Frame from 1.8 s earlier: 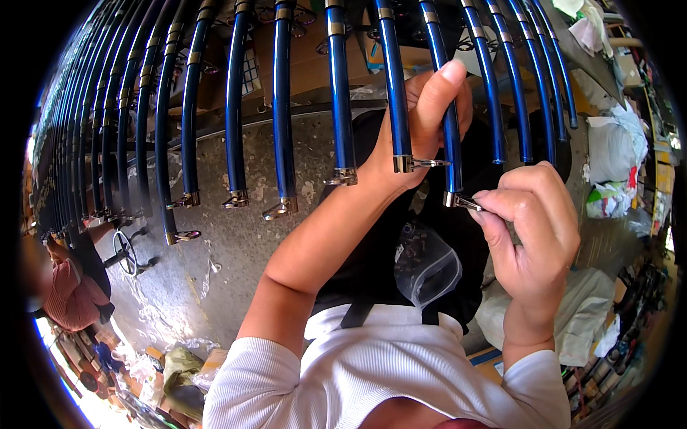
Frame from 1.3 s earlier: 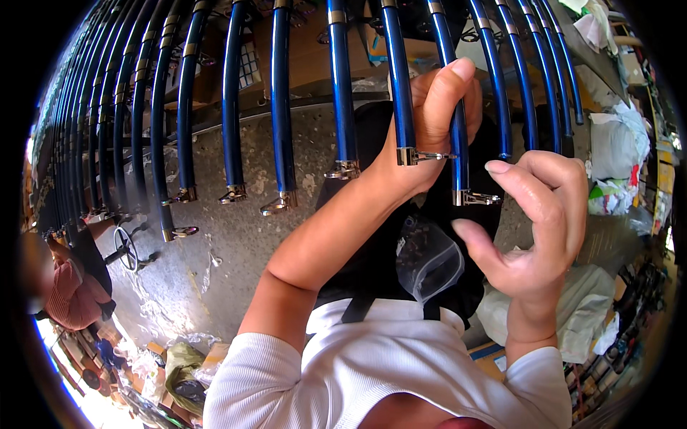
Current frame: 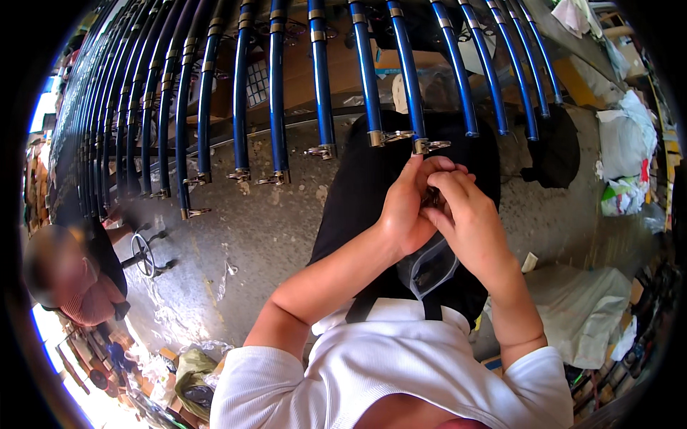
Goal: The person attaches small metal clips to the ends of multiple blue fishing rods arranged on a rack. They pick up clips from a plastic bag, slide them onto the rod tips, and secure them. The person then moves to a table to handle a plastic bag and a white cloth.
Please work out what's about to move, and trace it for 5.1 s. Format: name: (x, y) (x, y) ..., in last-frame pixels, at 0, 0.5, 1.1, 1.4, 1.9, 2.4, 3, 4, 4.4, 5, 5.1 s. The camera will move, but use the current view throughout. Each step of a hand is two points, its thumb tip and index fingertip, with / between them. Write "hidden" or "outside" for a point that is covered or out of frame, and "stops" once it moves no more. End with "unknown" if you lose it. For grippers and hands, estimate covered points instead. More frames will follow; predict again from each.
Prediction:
metal ring clip: (433, 197) (463, 211) (481, 150) (522, 137) (483, 171) (476, 149) stops
metal ring clip: hidden hidden hidden hidden hidden hidden hidden (479, 206) (516, 201) (522, 173) (509, 167)
blue fishing rod: (458, 64) (458, 64) (464, 79) (472, 89) (465, 94) (467, 96) (460, 87) hidden hidden (448, 60) (448, 60)
left hand: (418, 149)/(446, 166) (432, 129)/(446, 151) (466, 50)/(466, 101) (480, 69)/(476, 117) (472, 66)/(467, 116) (474, 67)/(470, 117) (434, 47)/(463, 118) (449, 141)/(462, 171) (452, 142)/(455, 153) (462, 40)/(484, 103) (476, 37)/(486, 102)
right hand: (432, 210)/(432, 183) (461, 213)/(473, 202) (486, 159)/(508, 147) (528, 147)/(548, 145) (482, 179)/(513, 174) (475, 184)/(509, 152) (465, 165)/(512, 125) (480, 210)/(484, 199) (508, 214)/(508, 198) (518, 186)/(550, 174) (510, 178)/(542, 164)

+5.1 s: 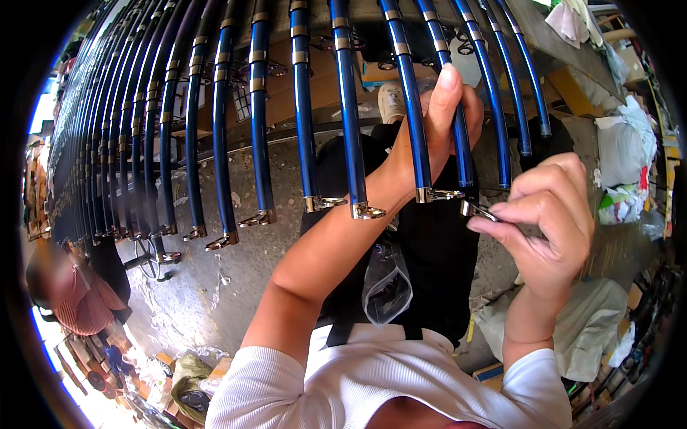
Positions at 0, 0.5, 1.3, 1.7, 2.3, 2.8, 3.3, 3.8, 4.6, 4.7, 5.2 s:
small clear plastic bag: (386, 284) (386, 284) (386, 284) (386, 284) (386, 284) (386, 284) (386, 284) (386, 284) (392, 280) (393, 282) (403, 285)
metal ring clip: (477, 211) (475, 202) (457, 157) stops
metal ring clip: hidden hidden hidden (472, 225) (501, 195) (503, 193) (499, 182) (495, 153) stops
blue fishing rod: (454, 94) (459, 111) (447, 100) stops
blue fishing rod: (494, 94) (494, 94) (494, 94) (494, 94) (498, 118) (494, 125) (493, 119) (487, 100) stops
left hand: (442, 60)/(459, 132) (465, 80)/(455, 146) (412, 87)/(464, 144) (475, 184)/(490, 183) (486, 68)/(478, 131) (501, 83)/(478, 135) (495, 75)/(486, 136) (446, 122)/(438, 162) (392, 216)/(387, 236) (394, 216)/(388, 235) (400, 213)/(391, 235)
right hand: (477, 223)/(514, 211) (479, 215)/(511, 198) (462, 231)/(496, 211) (458, 223)/(469, 215) (502, 210)/(530, 198) (496, 207)/(531, 182) (484, 188)/(531, 173) (450, 306)/(464, 299) (384, 276)/(381, 268) (386, 279)/(383, 272) (408, 300)/(394, 293)

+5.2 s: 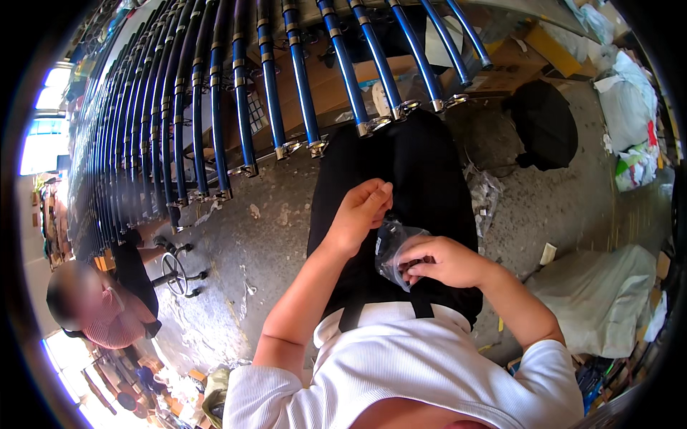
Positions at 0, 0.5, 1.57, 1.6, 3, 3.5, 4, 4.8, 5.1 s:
metal ring clip: hidden (490, 175) (483, 106) (483, 107) (465, 93) stops
metal ring clip: hidden hidden (533, 109) (534, 111) (527, 100) (497, 82) (497, 80) (496, 72) (497, 67)
blue fishing rod: (449, 42) (449, 42) (458, 54) (458, 54) (434, 38) stops
left hand: (387, 183)/(382, 205) (407, 99)/(416, 126) (456, 29)/(452, 80) (456, 29)/(452, 80) (430, 20)/(452, 74) outside/(458, 49) (459, 9)/(463, 51) (454, 3)/(472, 58) (433, 80)/(432, 109)
right hand: (409, 271)/(394, 265) (495, 182)/(489, 179) (478, 120)/(502, 108) (477, 122)/(502, 109) (515, 108)/(523, 100) (491, 101)/(511, 87) (492, 96)/(512, 82) (476, 100)/(517, 59) (536, 133)/(539, 128)

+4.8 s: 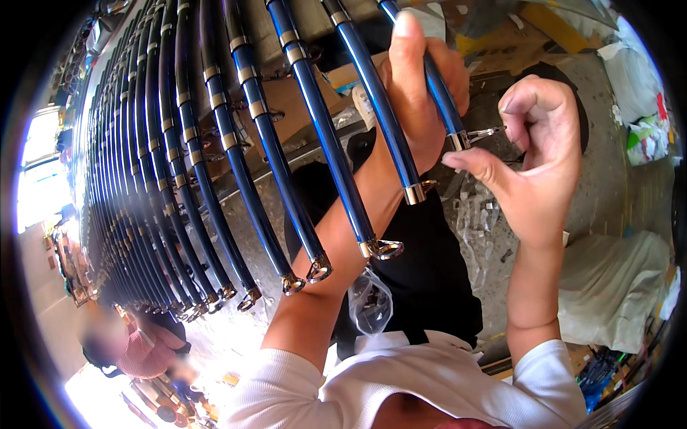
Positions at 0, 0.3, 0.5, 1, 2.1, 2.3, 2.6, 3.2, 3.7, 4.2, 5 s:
small clear plastic bag: (369, 301) (369, 301) (369, 301) (341, 323) (314, 398) (310, 411) (289, 417) outside outside outside (207, 410)
blue rolling stool: hidden hidden hidden hidden (361, 308) (362, 298) (305, 334) (249, 362) (235, 375) (209, 370) (172, 342)
blue fishing rod: (430, 71) (418, 51) (418, 51) (418, 51) hidden hidden hidden hidden hidden hidden hidden
left hand: (396, 16)/(438, 100) (389, 133)/(398, 159) (398, 285)/(362, 239) (338, 311)/(333, 306) (320, 399)/(325, 398) (320, 415)/(325, 413) (300, 421)/(304, 421) outside outside outside (209, 419)/(211, 418)
right hand: (441, 180)/(510, 101) (533, 193)/(538, 183) (456, 241)/(461, 238) unknown

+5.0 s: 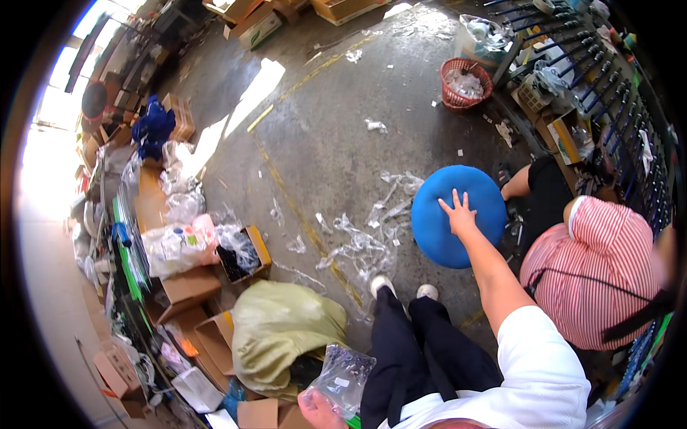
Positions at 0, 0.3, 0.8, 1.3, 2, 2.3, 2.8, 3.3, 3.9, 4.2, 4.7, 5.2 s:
small clear plastic bag: (343, 380) (289, 281) (281, 52) outside outside outside outside outside outside outside hidden hidden
blue rolling stool: (458, 217) (459, 198) (464, 195) (464, 195) (464, 195) (464, 195) (464, 195) (464, 195) hidden hidden hidden hidden
left hand: (317, 395)/(310, 388) (267, 278)/(258, 273) (272, 43)/(274, 39) outside outside outside outside outside outside outside outside outside
right hand: (456, 228)/(439, 201) (450, 212)/(438, 193) (321, 105)/(339, 58) outside outside outside outside outside outside outside/(587, 0) (585, 15)/(582, 18) outside

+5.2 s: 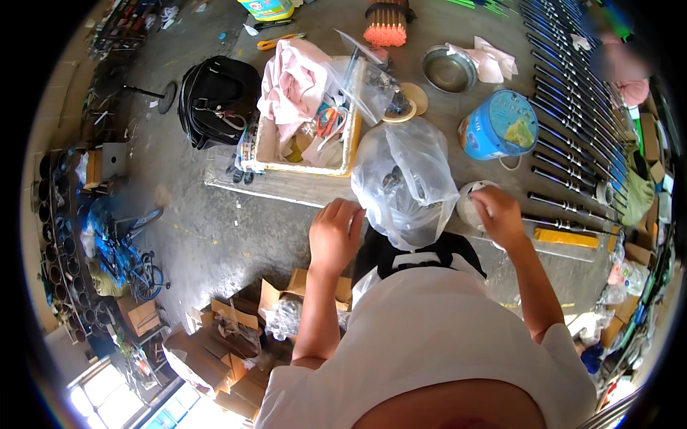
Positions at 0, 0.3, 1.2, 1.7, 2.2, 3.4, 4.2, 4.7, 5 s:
white cloth: (476, 59) (476, 59) (476, 59) (467, 65) (516, 62) (454, 65) (272, 259) (240, 307) (241, 321)
left hand: (361, 213)/(357, 213) (383, 205)/(380, 198) (367, 193)/(366, 188) (371, 207)/(368, 202) (381, 194)/(378, 189) (390, 202)/(387, 199) (291, 144)/(267, 132) (244, 186)/(220, 176) (233, 195)/(218, 174)
right hand: (478, 201)/(476, 196) (458, 227)/(459, 224) (534, 91)/(531, 86) (481, 70)/(486, 66) (530, 46)/(528, 49) (449, 69)/(447, 67) (336, 245)/(295, 252) (296, 278)/(258, 282) (296, 298)/(269, 295)

